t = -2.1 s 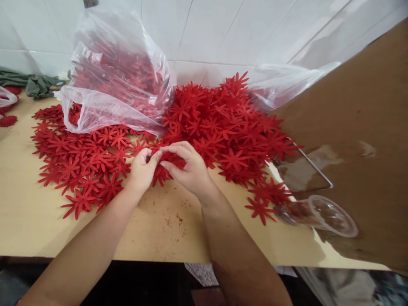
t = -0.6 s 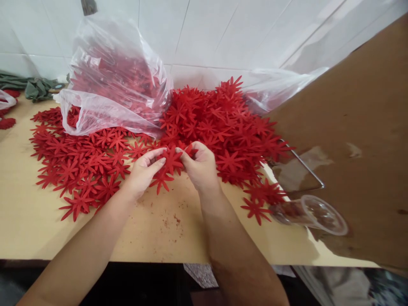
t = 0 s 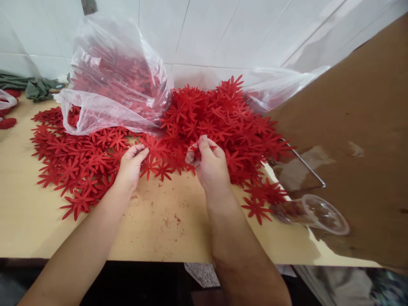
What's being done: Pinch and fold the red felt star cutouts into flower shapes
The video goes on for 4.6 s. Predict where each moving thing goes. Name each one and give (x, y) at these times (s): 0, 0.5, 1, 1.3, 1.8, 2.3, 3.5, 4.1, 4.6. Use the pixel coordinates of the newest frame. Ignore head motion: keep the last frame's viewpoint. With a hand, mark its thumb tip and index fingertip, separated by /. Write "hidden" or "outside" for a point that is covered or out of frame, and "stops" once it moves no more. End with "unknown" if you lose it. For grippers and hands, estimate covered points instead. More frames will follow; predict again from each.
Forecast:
stack of red felt star cutouts: (151, 150) (161, 153) (164, 152) (162, 155) (154, 151) (153, 151) (163, 158) (159, 153) (159, 150)
small bunch of red felt star cutouts: (194, 154) (175, 158) (177, 157) (179, 156) (182, 155) (177, 157) (180, 159) (181, 160) hidden
left hand: (152, 152)/(147, 150) (161, 156)/(158, 156) (169, 156)/(165, 155) (167, 160)/(168, 155) (153, 153)/(152, 149) (153, 156)/(153, 142) (161, 160)/(158, 152) (154, 154)/(152, 148) (158, 153)/(152, 149)
right hand: (199, 136)/(195, 151) (160, 158)/(166, 157) (164, 153)/(162, 157) (168, 150)/(169, 163) (168, 155)/(177, 153) (175, 149)/(178, 152) (166, 163)/(166, 157) (169, 159)/(177, 160) unknown

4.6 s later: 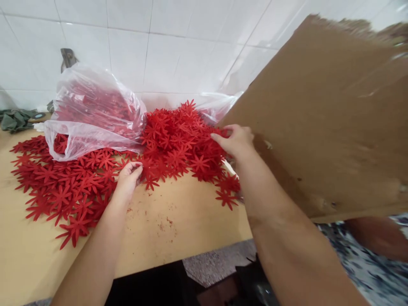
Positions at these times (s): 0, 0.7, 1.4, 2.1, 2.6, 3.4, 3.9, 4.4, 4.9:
left hand: (145, 168)/(140, 166) (145, 168)/(143, 172) (147, 169)/(146, 176) (147, 170)/(145, 175) (143, 167)/(142, 176) (146, 166)/(144, 173) (146, 167)/(144, 172) (147, 168)/(144, 171) (150, 171)/(148, 164)

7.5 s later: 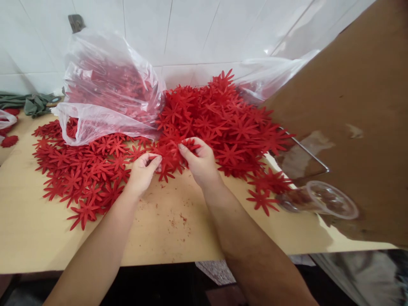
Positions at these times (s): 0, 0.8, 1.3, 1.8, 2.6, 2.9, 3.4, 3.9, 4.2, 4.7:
stack of red felt star cutouts: (167, 155) (162, 155) (191, 143) (244, 84) hidden hidden hidden hidden hidden hidden
loose bunch of red felt star cutouts: hidden hidden (165, 156) (165, 156) (165, 156) (165, 156) (171, 151) (259, 102) hidden hidden
left hand: (163, 157)/(160, 160) (159, 157)/(157, 162) (165, 158)/(165, 162) (172, 166)/(175, 169) (176, 170)/(181, 174) (150, 151)/(154, 152) (138, 149)/(140, 150) (137, 148)/(141, 149) (127, 145)/(132, 148) (120, 147)/(127, 149)
right hand: (179, 144)/(184, 147) (162, 158)/(164, 155) (188, 137)/(191, 148) (223, 94)/(244, 72) (241, 88)/(263, 82) (174, 138)/(171, 126) (186, 152)/(174, 151) (245, 108)/(250, 102) (214, 111)/(215, 103) (135, 164)/(135, 158)

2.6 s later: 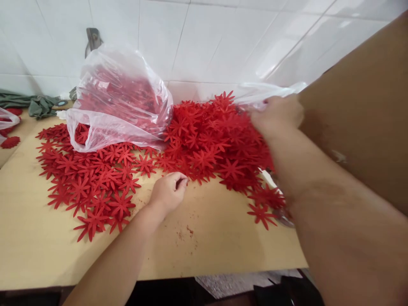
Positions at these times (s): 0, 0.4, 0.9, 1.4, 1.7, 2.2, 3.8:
loose bunch of red felt star cutouts: (175, 167) (175, 167) (182, 164) (263, 123) hidden hidden hidden
stack of red felt star cutouts: hidden hidden hidden hidden hidden (145, 166) (161, 174)
left hand: (185, 182)/(189, 186) (161, 162)/(164, 163) (148, 159)/(151, 160) (147, 158)/(150, 159) (138, 155)/(143, 158) (131, 156)/(137, 158) (162, 166)/(160, 153)
right hand: (245, 109)/(264, 105) (184, 150)/(180, 138) (192, 164)/(180, 162) (247, 126)/(251, 121) (222, 128)/(223, 121) (142, 173)/(141, 167) (161, 163)/(154, 154)

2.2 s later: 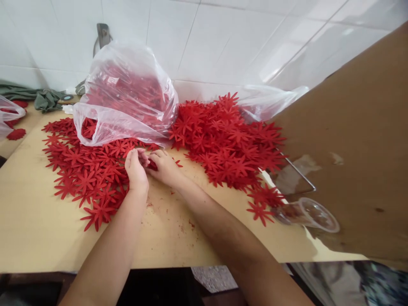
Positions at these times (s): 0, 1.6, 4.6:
stack of red felt star cutouts: (150, 162) (166, 169) hidden
left hand: (138, 150)/(144, 153) (168, 161)/(165, 149) unknown
right hand: (146, 168)/(146, 162) (167, 158)/(160, 149) unknown

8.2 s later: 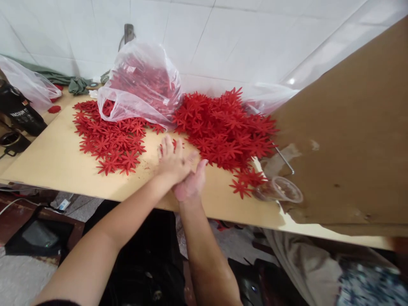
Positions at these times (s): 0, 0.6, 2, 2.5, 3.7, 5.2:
stack of red felt star cutouts: hidden (175, 169) (178, 162) (180, 165) (184, 166) (176, 167)
red felt star cutout: hidden hidden hidden hidden (208, 168) (195, 167)

